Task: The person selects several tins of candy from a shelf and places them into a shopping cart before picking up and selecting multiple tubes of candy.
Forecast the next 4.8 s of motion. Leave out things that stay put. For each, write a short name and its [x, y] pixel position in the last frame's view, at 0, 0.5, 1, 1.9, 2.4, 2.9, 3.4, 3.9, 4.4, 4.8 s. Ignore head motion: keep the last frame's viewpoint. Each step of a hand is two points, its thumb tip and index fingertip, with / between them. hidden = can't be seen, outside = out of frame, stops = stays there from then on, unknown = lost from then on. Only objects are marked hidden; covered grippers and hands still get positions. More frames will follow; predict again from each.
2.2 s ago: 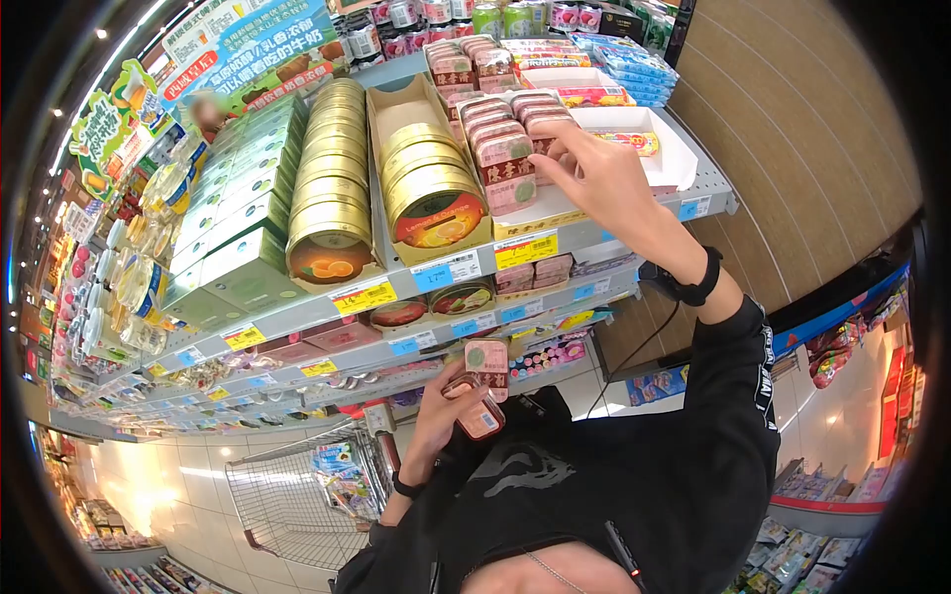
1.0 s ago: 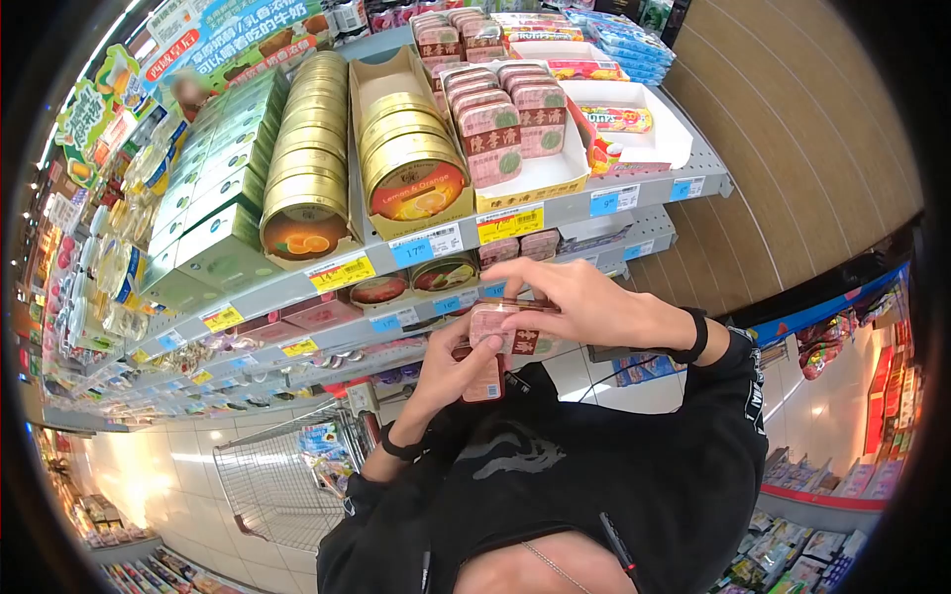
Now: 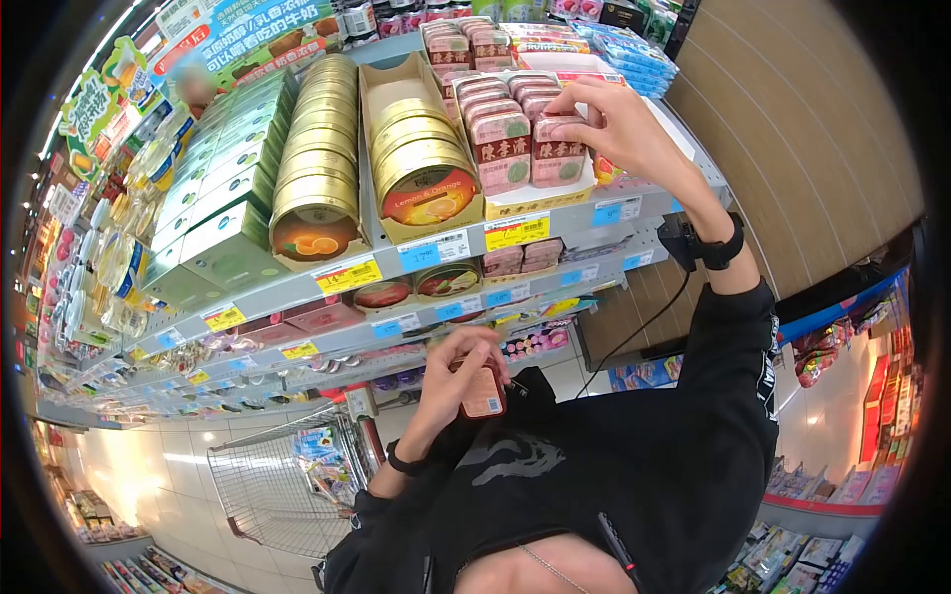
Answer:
pink candy tin: [481, 389] [485, 380] [510, 297] [540, 319] [532, 144] [509, 166] [510, 164] [506, 162] [527, 171] hidden
left hand: [484, 342]/[496, 338] [490, 334]/[504, 331] [445, 290]/[471, 240] [528, 329]/[506, 274] [503, 339]/[507, 310] [506, 345]/[510, 319] [519, 343]/[522, 322] [523, 352]/[524, 334] [313, 521]/[316, 516] [325, 565]/[328, 565]
right hand: [557, 131]/[555, 110] [577, 118]/[579, 102] [543, 309]/[538, 273] [551, 340]/[543, 299] [543, 146]/[551, 113] [525, 158]/[534, 127] [527, 165]/[533, 119] [522, 171]/[529, 126] [524, 377]/[516, 375] [443, 452]/[429, 451]

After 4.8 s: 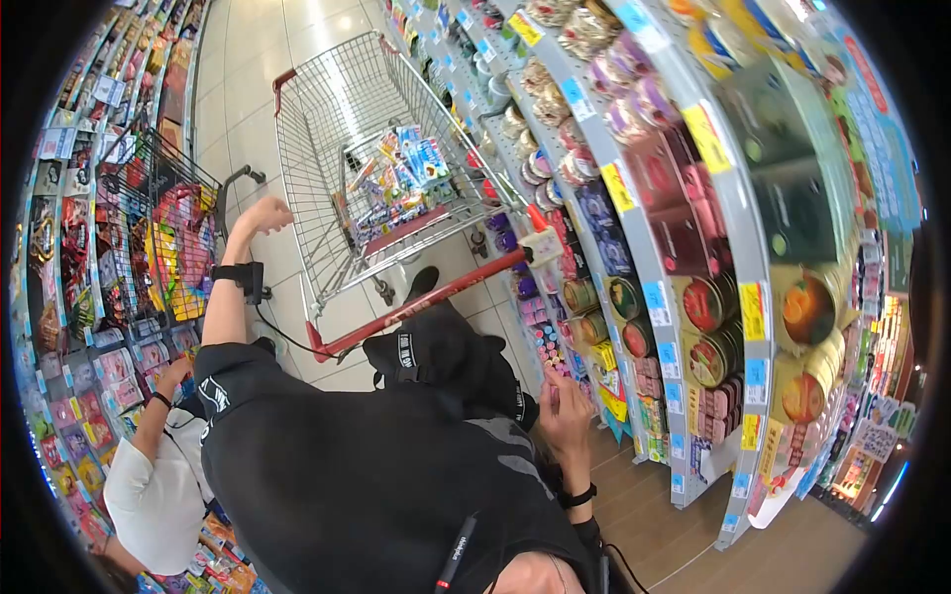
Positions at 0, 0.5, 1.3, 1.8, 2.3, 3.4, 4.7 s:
left hand: [290, 218]/[289, 218] [274, 324]/[278, 328] [383, 197]/[386, 169] [404, 226]/[410, 201] [391, 239]/[398, 223] [378, 221]/[375, 201] [436, 193]/[443, 188]
right hand: [547, 385]/[549, 372] [446, 284]/[444, 266] [449, 240]/[450, 233] [458, 248]/[458, 241] [457, 247]/[456, 243] [458, 246]/[456, 241] [406, 221]/[424, 211]

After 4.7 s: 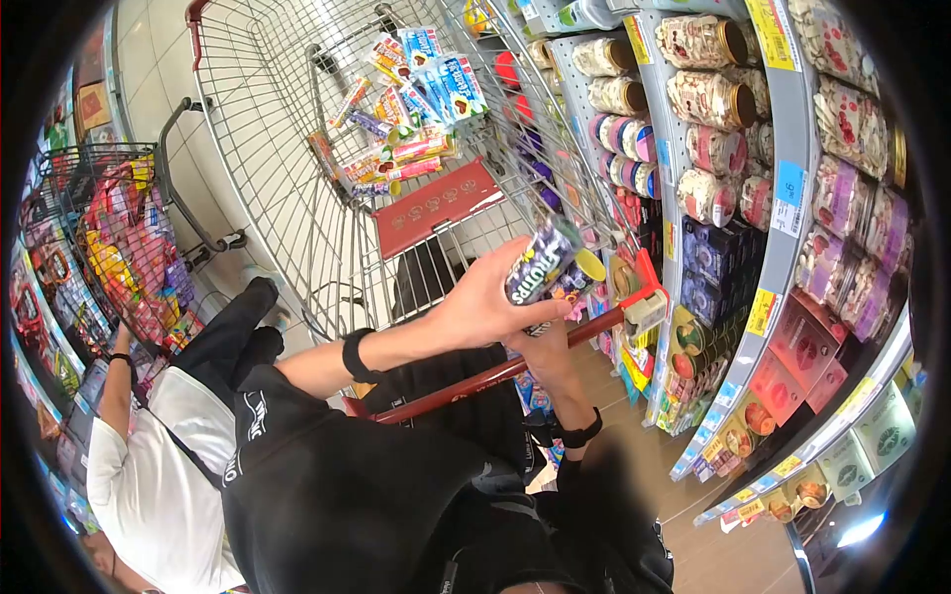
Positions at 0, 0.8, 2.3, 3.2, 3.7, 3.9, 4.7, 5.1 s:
purple Frutips candy tube: [538, 267] [597, 284] [587, 350] [647, 508] [609, 515] [607, 520] [594, 533] [576, 522]
purple Frutips candy tube: hidden [534, 330] [538, 378] [609, 525] [573, 529] [571, 532] [564, 540] [554, 528]
purple Frutips candy tube: hidden hidden hidden [554, 525] [598, 510] [597, 506] [573, 525] [560, 531]
pair of yellow-capped purple candy tubes: hidden hidden hidden [493, 541] [568, 522] [573, 514] [572, 521] [571, 522]
left hand: [563, 320]/[559, 273] [380, 201]/[386, 174] [390, 134]/[383, 131] [517, 536]/[513, 532] [573, 529]/[592, 503] [576, 520]/[598, 497] [566, 516]/[592, 522] [563, 519]/[581, 529]
right hand: [496, 328]/[511, 283] [560, 345]/[564, 270] [552, 393]/[558, 340] [612, 529]/[626, 511] [580, 534]/[602, 509] [580, 539]/[597, 511] [569, 553]/[586, 518] [554, 543]/[563, 510]

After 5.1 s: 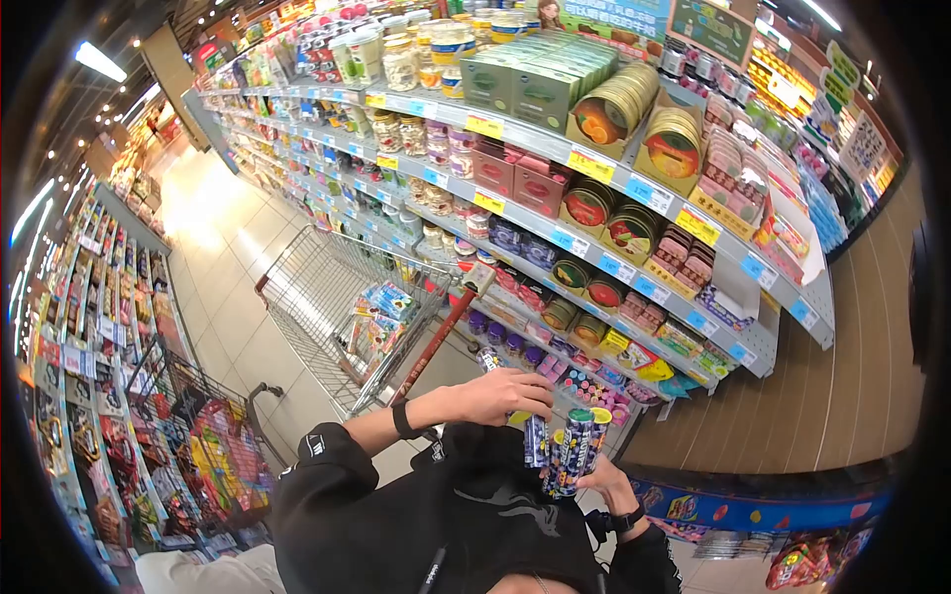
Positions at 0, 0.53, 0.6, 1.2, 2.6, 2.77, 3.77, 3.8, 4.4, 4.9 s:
purple Frutips candy tube: [578, 443] [567, 462] [564, 463] [541, 476] [577, 444] [590, 450] [648, 435] [648, 434] [623, 434] [588, 459]
purple Frutips candy tube: [556, 465] [549, 472] [548, 474] hidden [555, 486] [563, 483] [609, 444] [611, 440] [586, 445] [559, 475]
purple Frutips candy tube: [535, 441] [531, 452] [530, 454] [553, 427] [559, 449] [558, 452] [548, 459] [548, 459] [564, 445] [564, 446]
pair of yellow-capped purple candy tubes: [508, 401] [518, 425] [520, 427] [518, 433] [534, 438] [530, 443] [524, 449] [523, 448] [540, 427] [535, 440]
left hand: [509, 411]/[548, 417] [523, 431]/[544, 429] [524, 434]/[546, 429] [545, 440]/[563, 405] [546, 421]/[565, 413] [541, 424]/[559, 418] [542, 438]/[559, 434] [540, 437]/[558, 432] [553, 410]/[580, 412] [532, 446]/[553, 452]
right hand: [575, 487]/[552, 440] [567, 500]/[546, 449] [567, 500]/[547, 450] [548, 508]/[540, 455] [561, 460]/[560, 437] [577, 460]/[570, 438] [636, 434]/[627, 418] [637, 431]/[629, 414] [612, 432]/[601, 424] [575, 460]/[564, 448]

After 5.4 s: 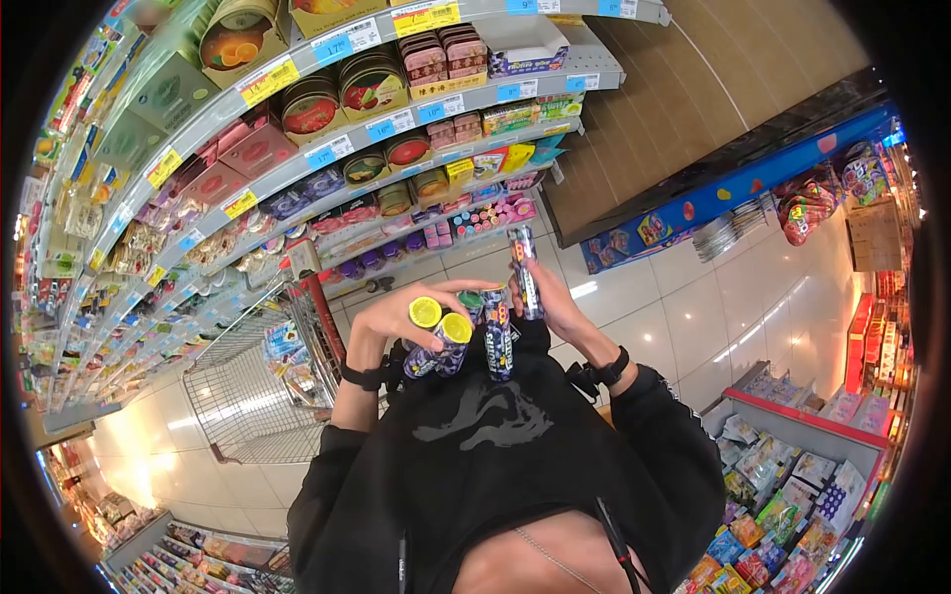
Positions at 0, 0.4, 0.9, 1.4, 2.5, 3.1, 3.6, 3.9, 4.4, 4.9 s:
purple Frutips candy tube: [526, 272] [521, 207] [525, 140] [558, 89] [555, 36] [537, 39] [505, 41] [486, 43] [481, 41] [494, 34]
purple Frutips candy tube: [498, 336] [463, 335] [468, 282] [528, 244] [525, 224] [539, 221] [544, 222] [542, 223] [542, 218] [536, 215]
purple Frutips candy tube: [468, 309] [436, 304] [435, 259] [496, 232] [496, 227] [509, 224] [517, 236] stops
pair of yellow-capped purple candy tubes: [437, 340] [405, 334] [408, 294] [478, 263] [475, 246] [488, 242] [494, 243] [493, 246] [494, 239] [490, 237]
left hand: [443, 354]/[469, 328] [410, 352]/[435, 327] [413, 309]/[435, 283] [488, 273]/[498, 250] [486, 258]/[494, 234] [500, 252]/[506, 230] [505, 255]/[511, 230] [505, 257]/[510, 232] [504, 252]/[511, 227] [503, 250]/[508, 223]
right hand: [526, 261]/[512, 277] [522, 203]/[507, 191] [529, 118]/[501, 132] [570, 65]/[543, 78] [556, 37]/[566, 26] [535, 43]/[541, 24] [501, 29]/[503, 15] [490, 17]/[489, 5] [485, 14]/[486, 10] [526, 178]/[516, 169]

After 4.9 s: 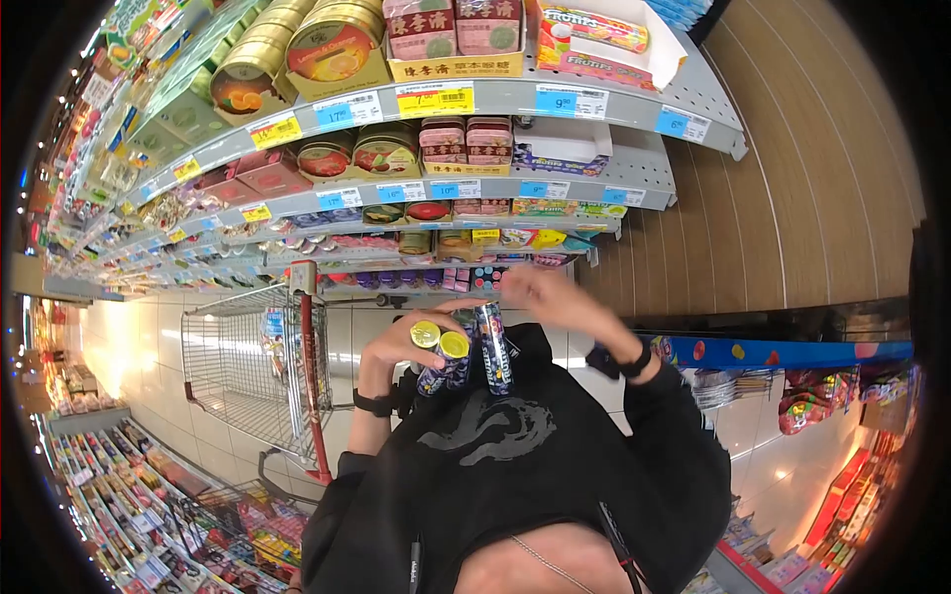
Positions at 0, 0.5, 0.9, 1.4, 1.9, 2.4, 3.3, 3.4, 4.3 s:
purple Frutips candy tube: [493, 347] [519, 304] [539, 178] [544, 186] [572, 183] [565, 154] [556, 129] stops
right hand: [506, 299]/[505, 283] [523, 332]/[528, 306] [539, 204]/[553, 184] [543, 209]/[556, 186] [565, 195]/[573, 173] [561, 134]/[567, 118] [558, 111]/[566, 92] [558, 113]/[566, 94] [561, 107]/[568, 83]

